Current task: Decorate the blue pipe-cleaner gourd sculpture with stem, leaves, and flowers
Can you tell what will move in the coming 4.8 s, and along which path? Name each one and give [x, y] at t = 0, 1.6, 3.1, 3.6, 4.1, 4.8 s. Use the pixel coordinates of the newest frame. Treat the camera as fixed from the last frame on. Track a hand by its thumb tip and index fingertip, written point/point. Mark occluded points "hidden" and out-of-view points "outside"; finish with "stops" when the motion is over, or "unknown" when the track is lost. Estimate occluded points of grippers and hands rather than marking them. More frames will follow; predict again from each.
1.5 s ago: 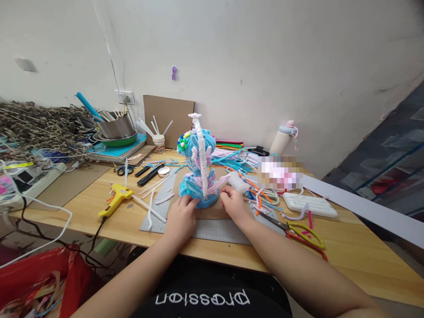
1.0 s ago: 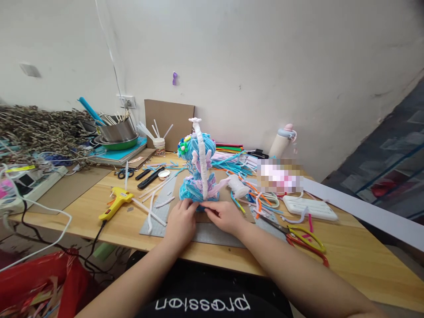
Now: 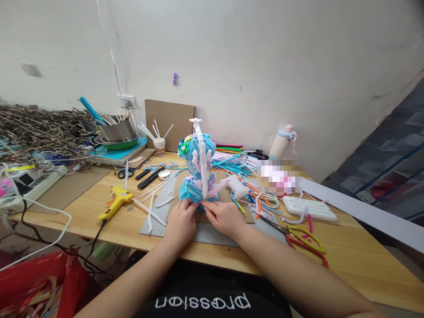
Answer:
short pale blue pipe cleaner: [127, 176] [127, 176] [127, 176] [130, 167] [154, 164] [152, 169]
left hand: [190, 214]/[200, 205] [165, 204]/[165, 188] [150, 195]/[149, 187] [130, 177]/[123, 184] [156, 167]/[150, 167] [192, 215]/[200, 201]
right hand: [207, 209]/[201, 203] [217, 207]/[212, 197] [215, 207]/[215, 195] stops

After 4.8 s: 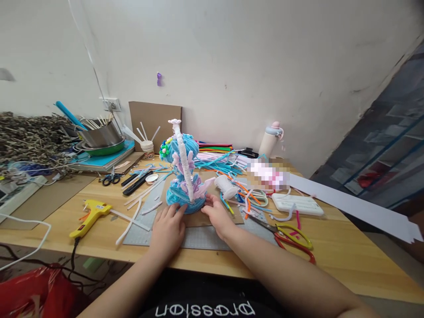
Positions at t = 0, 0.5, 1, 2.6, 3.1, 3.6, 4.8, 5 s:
blue pipe-cleaner gourd sculpture with flowers: [184, 173] [183, 174] [184, 175] [188, 184] [185, 183] [183, 181] stops
right hand: [203, 209]/[203, 196] [201, 214]/[202, 197] [202, 209]/[202, 188] [210, 199]/[213, 183] [207, 203]/[212, 187] [208, 165]/[202, 166] [202, 168]/[206, 171] [202, 167]/[206, 168]

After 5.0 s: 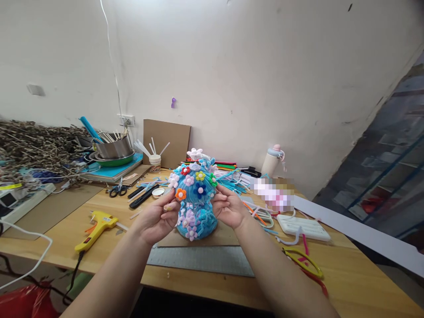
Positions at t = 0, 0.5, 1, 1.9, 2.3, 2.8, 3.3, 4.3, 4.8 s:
left hand: [172, 192]/[173, 192] [173, 194]/[175, 191] [170, 193]/[173, 191] [165, 185]/[163, 187] [170, 204]/[166, 205] [176, 197]/[176, 200] [169, 216]/[168, 212] [175, 215]/[175, 200] [164, 204]/[158, 197]
right hand: [215, 184]/[219, 186] [213, 185]/[217, 185] [214, 182]/[215, 186] [211, 178]/[210, 185] [206, 183]/[208, 187] [208, 182]/[206, 186] [224, 190]/[222, 191] unknown

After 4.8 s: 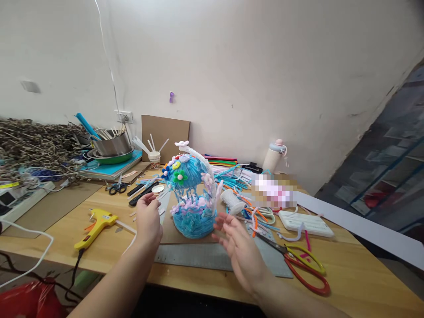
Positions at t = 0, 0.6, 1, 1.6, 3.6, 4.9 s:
left hand: [162, 202]/[156, 194] [183, 231]/[175, 216] [183, 227]/[174, 213] [175, 204]/[170, 196] [183, 167]/[182, 169] [184, 169]/[183, 168]
right hand: [225, 221]/[220, 214] [234, 190]/[234, 186] [217, 229]/[216, 214] [207, 240]/[205, 223] [194, 170]/[192, 161] [193, 172]/[189, 167]

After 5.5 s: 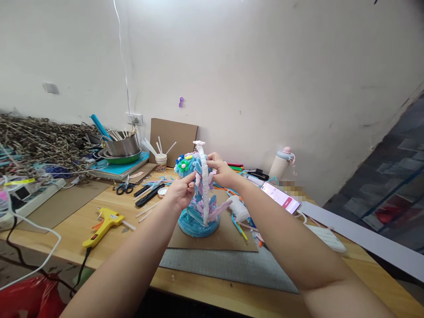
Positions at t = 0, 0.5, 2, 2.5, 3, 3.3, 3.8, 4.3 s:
left hand: [196, 173]/[195, 174] [195, 173]/[195, 174] [174, 193]/[180, 197] [193, 223]/[186, 213] unknown
right hand: [203, 177]/[198, 172] [202, 176]/[197, 171] [224, 218]/[216, 216] [226, 198]/[217, 198] [227, 220]/[217, 212] [223, 220]/[215, 213] [227, 209]/[219, 209] [225, 216]/[217, 211]

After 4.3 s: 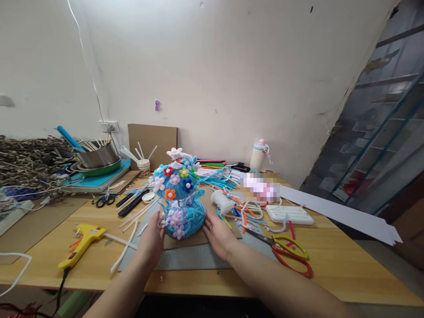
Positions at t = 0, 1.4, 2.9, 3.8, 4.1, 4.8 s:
left hand: [158, 213]/[163, 209] [184, 163]/[176, 162] [186, 164]/[177, 163] [182, 158]/[182, 156] [172, 144]/[171, 145] [176, 144]/[179, 156]
right hand: [208, 211]/[200, 208] [187, 164]/[191, 167] [187, 163]/[191, 166] [189, 165]/[191, 168] [193, 162]/[194, 167] [186, 155]/[182, 156]

